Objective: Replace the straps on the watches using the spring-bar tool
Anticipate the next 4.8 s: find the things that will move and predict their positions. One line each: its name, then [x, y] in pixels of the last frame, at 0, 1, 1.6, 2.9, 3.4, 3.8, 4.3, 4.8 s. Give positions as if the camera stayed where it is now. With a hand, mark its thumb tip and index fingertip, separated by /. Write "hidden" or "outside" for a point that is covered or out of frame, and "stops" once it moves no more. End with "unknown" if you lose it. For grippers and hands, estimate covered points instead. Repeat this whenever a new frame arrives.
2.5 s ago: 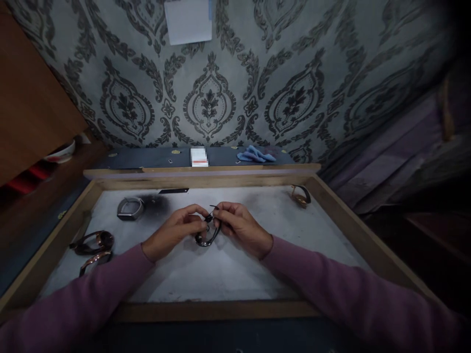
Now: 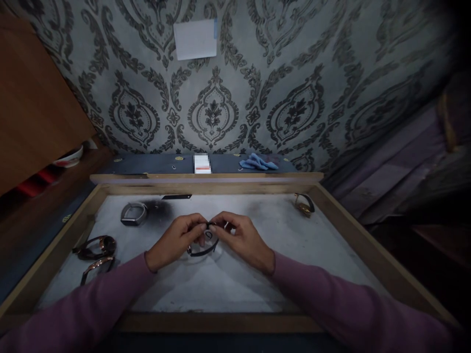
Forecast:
small silver watch with black strap: [193, 249] [187, 224] [190, 218] [200, 228] [199, 226] [196, 225] [199, 227] [203, 229]
short black buckle strap: [214, 238] [210, 216] [211, 215] [211, 231] stops
left hand: [209, 226]/[209, 234] [202, 213]/[203, 224] [204, 223]/[203, 223] [210, 232]/[207, 225] [208, 231]/[205, 223] [203, 226]/[202, 223] [207, 230]/[208, 224] [209, 234]/[208, 227]
right hand: [210, 226]/[211, 231] [218, 209]/[223, 220] [219, 210]/[224, 215] [209, 235]/[206, 231] [210, 233]/[213, 234] [210, 232]/[212, 230] [213, 231]/[206, 231] [211, 225]/[214, 238]

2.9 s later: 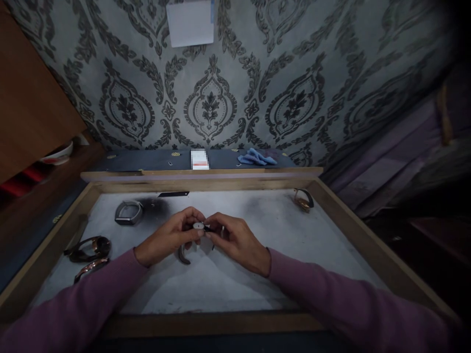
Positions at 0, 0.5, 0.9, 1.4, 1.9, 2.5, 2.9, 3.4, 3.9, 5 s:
small silver watch with black strap: [198, 227] [197, 225] [194, 224] [197, 226] [201, 228] [190, 218] [189, 218] [191, 217] [191, 216] [196, 223]
short black buckle strap: [210, 229] [210, 227] [208, 226] [210, 226] [210, 227] [222, 211] [223, 212] [222, 216] hidden hidden
thin metal spring-bar tool: [229, 232] [229, 232] [229, 232] [229, 232] [229, 232] [229, 232] [229, 232] [225, 233] [220, 233] [212, 230]
left hand: [209, 231]/[206, 224] [207, 230]/[203, 222] [201, 224]/[200, 222] [205, 229]/[206, 222] [208, 232]/[206, 226] [201, 218]/[199, 216] [199, 221]/[197, 212] [198, 224]/[199, 211] [201, 222]/[199, 211] [207, 223]/[198, 230]
right hand: [207, 234]/[204, 229] [209, 231]/[212, 232] [209, 230]/[211, 229] [212, 230]/[204, 230] [209, 223]/[213, 236] [224, 212]/[221, 215] [227, 222]/[228, 224] [233, 232]/[232, 237] [209, 232]/[208, 227] [206, 233]/[203, 238]

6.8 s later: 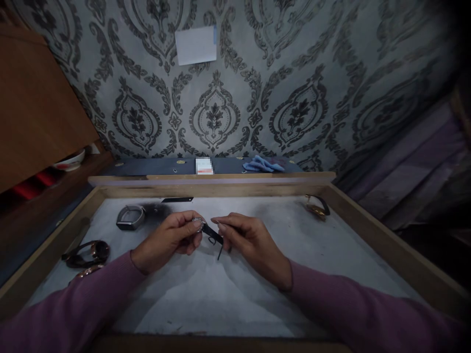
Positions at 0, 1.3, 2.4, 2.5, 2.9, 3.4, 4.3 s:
left hand: [209, 220]/[204, 229] [211, 222]/[203, 231] [209, 224]/[208, 221] [212, 231]/[210, 223] [209, 222]/[200, 244] [209, 222]/[199, 240] [207, 218]/[198, 237]
right hand: [217, 225]/[206, 224] [220, 225]/[215, 226] [221, 221]/[215, 215] [223, 219]/[218, 213] [223, 221]/[217, 215] [216, 231]/[210, 232] [219, 231]/[208, 234]

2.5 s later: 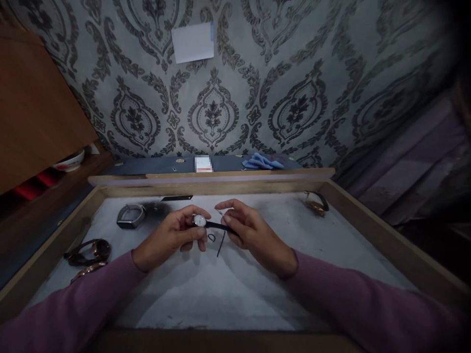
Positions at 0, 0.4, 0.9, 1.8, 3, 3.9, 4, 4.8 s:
thin metal spring-bar tool: [223, 217] [221, 218] [213, 227] [211, 225] [210, 229] [210, 224] stops
left hand: [211, 228]/[209, 220] [207, 219]/[200, 241] [208, 219]/[199, 237] [206, 215]/[197, 234] [206, 216]/[197, 237] [204, 213]/[197, 234] stops
right hand: [222, 216]/[217, 211] [222, 219]/[216, 212] [215, 228]/[209, 230] [218, 228]/[207, 231] [215, 233]/[208, 244] [217, 230]/[203, 234] stops

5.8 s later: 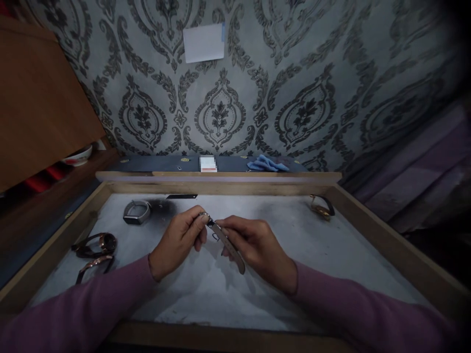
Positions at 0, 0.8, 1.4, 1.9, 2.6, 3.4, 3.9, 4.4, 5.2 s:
left hand: [211, 214]/[205, 235] [217, 220]/[210, 232] [217, 224]/[211, 232] [219, 226]/[214, 237] [217, 225]/[210, 235] [216, 222]/[208, 233] [221, 230]/[214, 235] [218, 229]/[212, 235] [218, 223]/[211, 233]
right hand: [222, 229]/[209, 234] [224, 229]/[212, 237] [222, 228]/[230, 239] [217, 226]/[226, 240] [217, 227]/[225, 240] [221, 230]/[223, 242] [221, 234]/[225, 246] [217, 234]/[222, 246] [217, 227]/[223, 240]

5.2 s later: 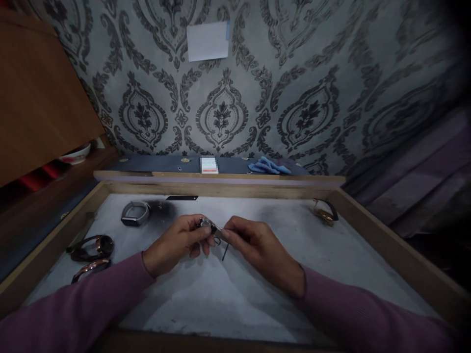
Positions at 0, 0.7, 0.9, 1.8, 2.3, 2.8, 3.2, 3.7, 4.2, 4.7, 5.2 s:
right hand: [219, 231]/[225, 244] [224, 230]/[212, 235] [224, 231]/[212, 235] [226, 228]/[217, 233] [227, 229]/[219, 233] [227, 228]/[218, 234] [223, 231]/[219, 239] [224, 235]/[224, 251] [224, 235]/[225, 253] [227, 237]/[230, 254] [220, 236]/[221, 244]

